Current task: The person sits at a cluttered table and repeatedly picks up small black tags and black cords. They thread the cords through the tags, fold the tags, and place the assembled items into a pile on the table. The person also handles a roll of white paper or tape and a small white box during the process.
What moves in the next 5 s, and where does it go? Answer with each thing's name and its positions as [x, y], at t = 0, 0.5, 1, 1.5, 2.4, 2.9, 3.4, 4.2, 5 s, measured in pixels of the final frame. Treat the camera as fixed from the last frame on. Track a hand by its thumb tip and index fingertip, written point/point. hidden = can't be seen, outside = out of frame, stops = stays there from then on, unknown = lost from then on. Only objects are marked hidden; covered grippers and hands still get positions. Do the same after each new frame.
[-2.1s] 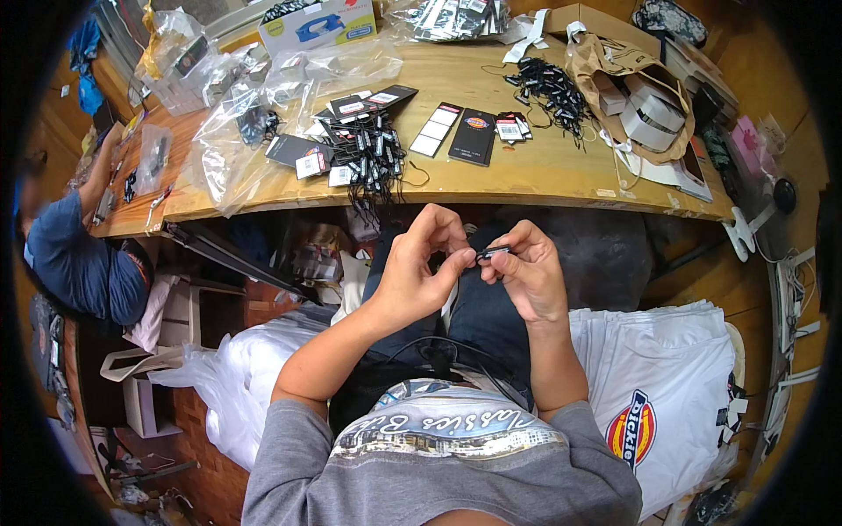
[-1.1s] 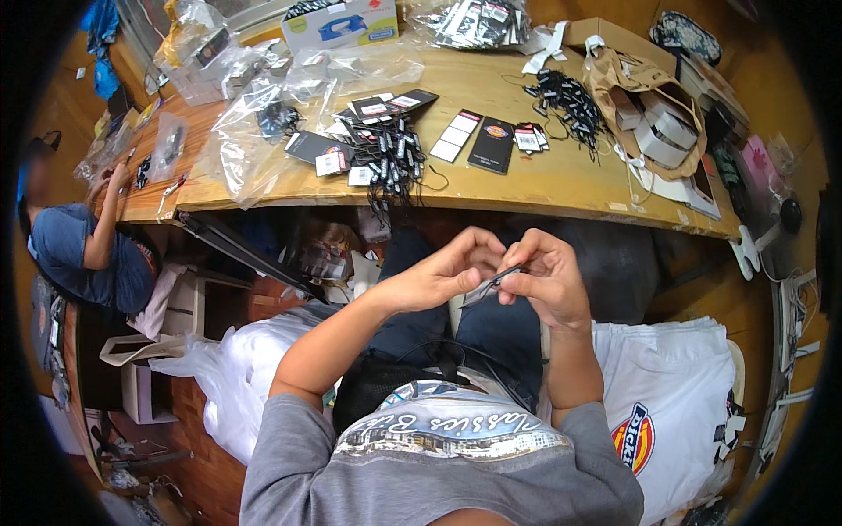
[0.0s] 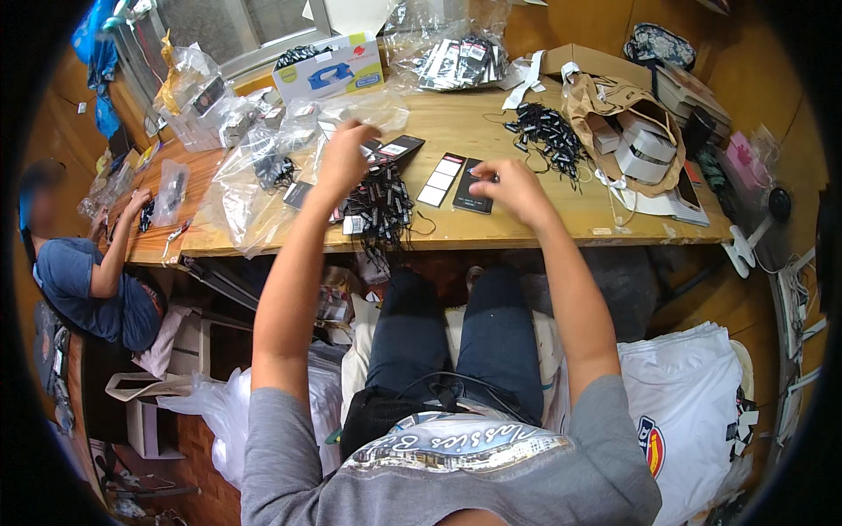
black Dickies logo tag: [474, 191] [476, 174] [473, 164] [470, 155] [502, 170] [486, 196] [536, 203] [465, 292] [451, 274]
long white tag with red stripe: [441, 180] [438, 175] [444, 148] [458, 146] [480, 155] [464, 183] [516, 204] hidden hidden
small barcode tag: [512, 181] [512, 181] [512, 181] [512, 181] [500, 139] [483, 166] [544, 170] [473, 273] [468, 271]
black cord with plastic seal: hidden hidden hidden hidden hidden [571, 136] [551, 125] [544, 235] [484, 275]
left hand: [358, 153]/[378, 135] [448, 163]/[431, 153] [439, 127]/[431, 132] [470, 126]/[468, 128] [496, 141]/[489, 138] [478, 166]/[477, 158] [535, 169]/[537, 165] [469, 271]/[472, 261] [458, 278]/[453, 263]
right hand: [474, 189]/[479, 173] [478, 158]/[482, 141] [479, 134]/[482, 130] [484, 122]/[484, 119] [535, 116]/[536, 117] [563, 143]/[563, 137] [554, 127]/[545, 122] [594, 175]/[581, 160] [483, 272]/[484, 276]

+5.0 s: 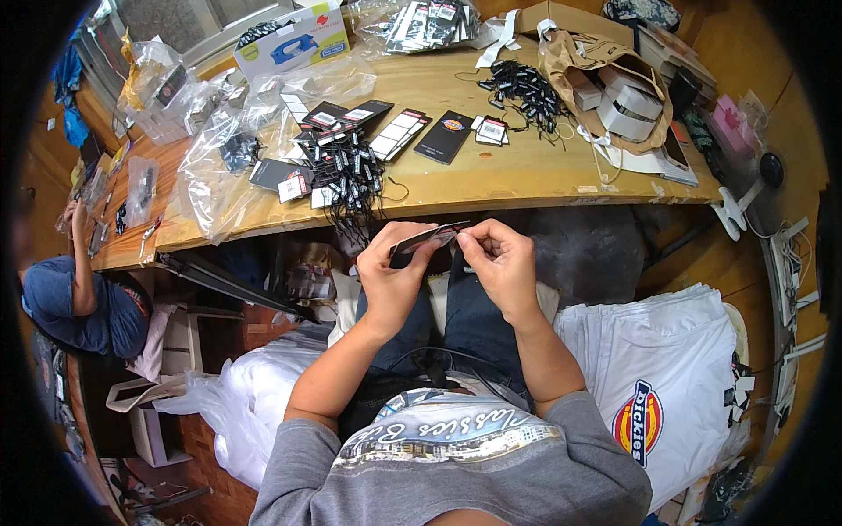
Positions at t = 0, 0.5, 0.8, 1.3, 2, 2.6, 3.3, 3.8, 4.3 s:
black Dickies logo tag: [424, 242] [432, 252] [433, 248] [447, 251] [457, 240] [461, 241] [443, 263] [420, 285] [432, 303]
long white tag with red stripe: hidden hidden hidden [432, 259] [434, 239] hidden hidden hidden hidden
small barcode tag: [445, 237] [459, 233] [458, 240] [467, 240] [470, 220] [468, 227] hidden hidden hidden
black cord with plastic seal: [463, 239] [479, 258] [492, 255] [492, 273] [488, 271] [484, 269] [452, 256] [457, 270] [465, 264]
left hand: [435, 245]/[429, 229] [441, 256]/[443, 237] [431, 254]/[445, 231] [435, 262]/[449, 236] [430, 251]/[446, 228] [434, 260]/[451, 242] [440, 250]/[437, 247] [429, 267]/[422, 266] [390, 223]/[392, 230]
right hand: [462, 236]/[463, 241] [461, 241]/[469, 240] [469, 237]/[476, 232] [468, 253]/[477, 250] [466, 249]/[472, 252] [461, 260]/[472, 262] [459, 264]/[464, 257] [479, 265]/[474, 241] [472, 277]/[463, 259]

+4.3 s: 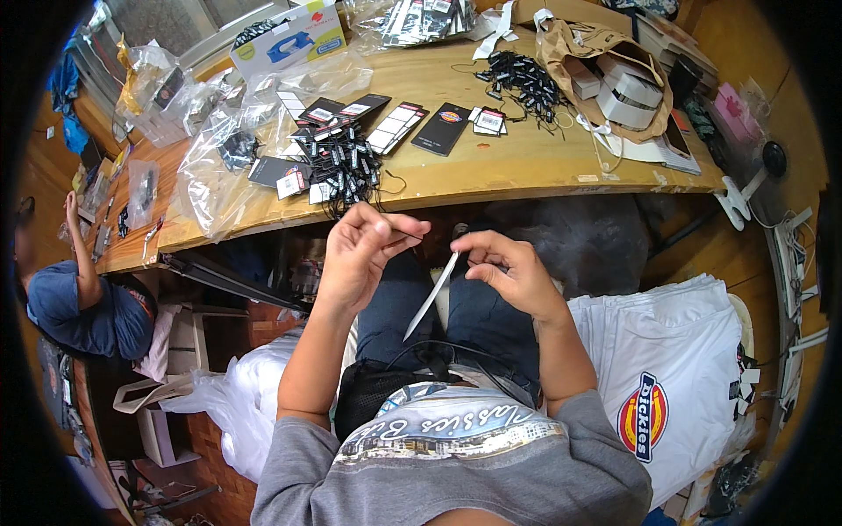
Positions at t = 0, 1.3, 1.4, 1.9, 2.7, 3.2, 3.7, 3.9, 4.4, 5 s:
black Dickies logo tag: [432, 296] [432, 305] [438, 305] [438, 313] [438, 313] [318, 112] [329, 111] stops
small barcode tag: hidden hidden hidden hidden hidden [306, 115] [325, 115] stops
black cord with plastic seal: [463, 256] [480, 259] [480, 259] [476, 267] [479, 220] hidden hidden hidden hidden hidden
black Dickies logo tag: [441, 128] [441, 128] [441, 128] [441, 128] [441, 128] [441, 128] [447, 107] [434, 87] [440, 111] [472, 111]
long white tag with red stripe: [395, 125] [395, 125] [395, 125] [395, 125] [395, 125] [395, 125] [400, 104] [408, 86] [424, 125] [459, 143]
small barcode tag: [489, 120] [489, 120] [489, 120] [489, 120] [489, 120] [489, 120] [489, 120] [489, 120] [491, 121] [466, 94]
left hand: [386, 216]/[388, 223] [461, 264]/[450, 243] [463, 265]/[453, 246] [469, 268]/[461, 237] [421, 277]/[427, 262] [303, 113]/[320, 94] [405, 100]/[388, 97] [411, 73]/[410, 75] [429, 92]/[428, 96] [461, 96]/[461, 93]
right hand: [471, 269]/[461, 251] [487, 251]/[482, 244] [486, 252]/[483, 244] [482, 262]/[478, 255] [485, 206]/[482, 195] [413, 127]/[419, 121] [448, 100]/[459, 86] [444, 71]/[444, 64] [496, 123]/[507, 110] [466, 76]/[469, 77]

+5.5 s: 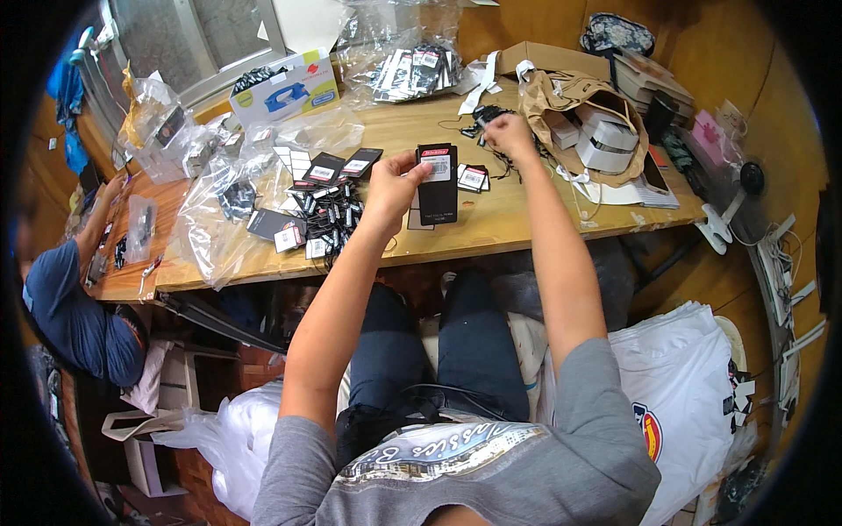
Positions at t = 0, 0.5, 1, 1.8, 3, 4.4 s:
black Dickies logo tag: [437, 184] [472, 166] [483, 172] [415, 313] [399, 301] [426, 298]
long white tag with red stripe: [417, 208] [448, 189] [452, 196] [398, 326] [390, 304] hidden
small barcode tag: [435, 164] [472, 143] [480, 144] [416, 294] [422, 288] [439, 297]
black cord with plastic seal: [483, 125] [513, 90] [487, 101] [438, 269] [433, 292] [448, 303]
left hand: [432, 165]/[434, 159] [466, 143]/[471, 132] [471, 138]/[476, 128] [414, 294]/[418, 289] [413, 304]/[409, 283] [408, 325]/[422, 298]
right hand: [487, 128]/[488, 131] [515, 102]/[519, 97] [506, 94]/[506, 86] [531, 209]/[524, 204] [432, 293]/[437, 291] [437, 304]/[442, 303]

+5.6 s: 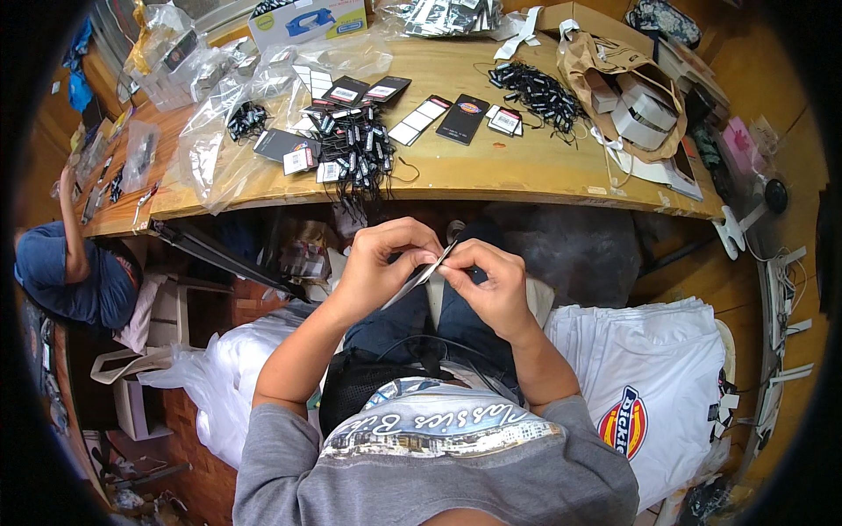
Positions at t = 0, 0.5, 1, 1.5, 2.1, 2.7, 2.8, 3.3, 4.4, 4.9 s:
black Dickies logo tag: [424, 274] [421, 240] [431, 296] [431, 310] [450, 292] [437, 215] [387, 107] [353, 92] stops
long white tag with red stripe: hidden [415, 229] [425, 297] [426, 310] [446, 294] hidden hidden hidden hidden hidden
black cord with plastic seal: [443, 263] [488, 258] [474, 258] [471, 260] [472, 272] [490, 182] [450, 132] hidden hidden hidden
black Dickies logo tag: [463, 118] [463, 118] [463, 118] [463, 118] [463, 118] [463, 118] [463, 118] [462, 121] [467, 84] [448, 109]
long white tag with red stripe: [420, 120] [420, 120] [420, 120] [420, 120] [420, 120] [420, 120] [420, 120] [420, 120] [416, 64] [435, 125]
left hand: [434, 259]/[431, 254] [378, 219]/[378, 216] [450, 253]/[462, 239] [452, 260]/[458, 238] [464, 267]/[461, 233] [422, 210]/[435, 196] [389, 121]/[402, 110] [415, 99]/[411, 86] [413, 42]/[413, 36] [447, 82]/[445, 80]
right hand: [446, 269]/[452, 263] [476, 267]/[473, 256] [484, 259]/[483, 243] [485, 260]/[486, 253] [482, 265]/[482, 262] [500, 183]/[505, 174] [459, 145]/[466, 132] [468, 117]/[484, 99] [465, 57]/[467, 49] [504, 124]/[516, 114]

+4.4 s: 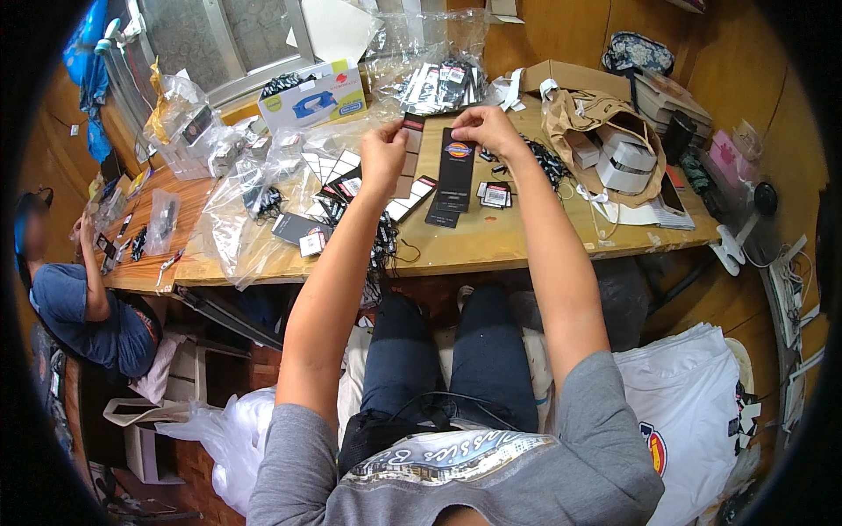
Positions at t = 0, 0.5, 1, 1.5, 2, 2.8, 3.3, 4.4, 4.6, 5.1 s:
black Dickies logo tag: [457, 164] [441, 192] [459, 191] [440, 208] [477, 202] [445, 297] [433, 323] [431, 300] [441, 303] [445, 299]
long white tag with red stripe: [408, 155] [428, 212] [447, 215] [428, 225] [458, 226] [423, 315] hidden [421, 299] stops
small barcode tag: [495, 195] [492, 193] [470, 173] [442, 191] [480, 180] [449, 279] [438, 305] [453, 294] [460, 294] [458, 301]
black cord with plastic seal: hidden hidden hidden [495, 146] [488, 145] [478, 256] [496, 272] [466, 297] [471, 301] [474, 307]
left hand: [406, 129]/[406, 122] [438, 167]/[437, 163] [455, 164]/[452, 159] [437, 182]/[437, 180] [470, 168]/[475, 167] [440, 267]/[445, 261] [433, 293]/[439, 289] [446, 303]/[443, 286] [445, 306]/[449, 291] [434, 309]/[437, 287]
right hand: [453, 138]/[455, 130] [497, 195]/[507, 183] [476, 159]/[479, 156] [499, 146]/[502, 146] [498, 144]/[490, 138] [499, 248]/[487, 220] [532, 267]/[529, 264] [465, 302]/[466, 303] stops

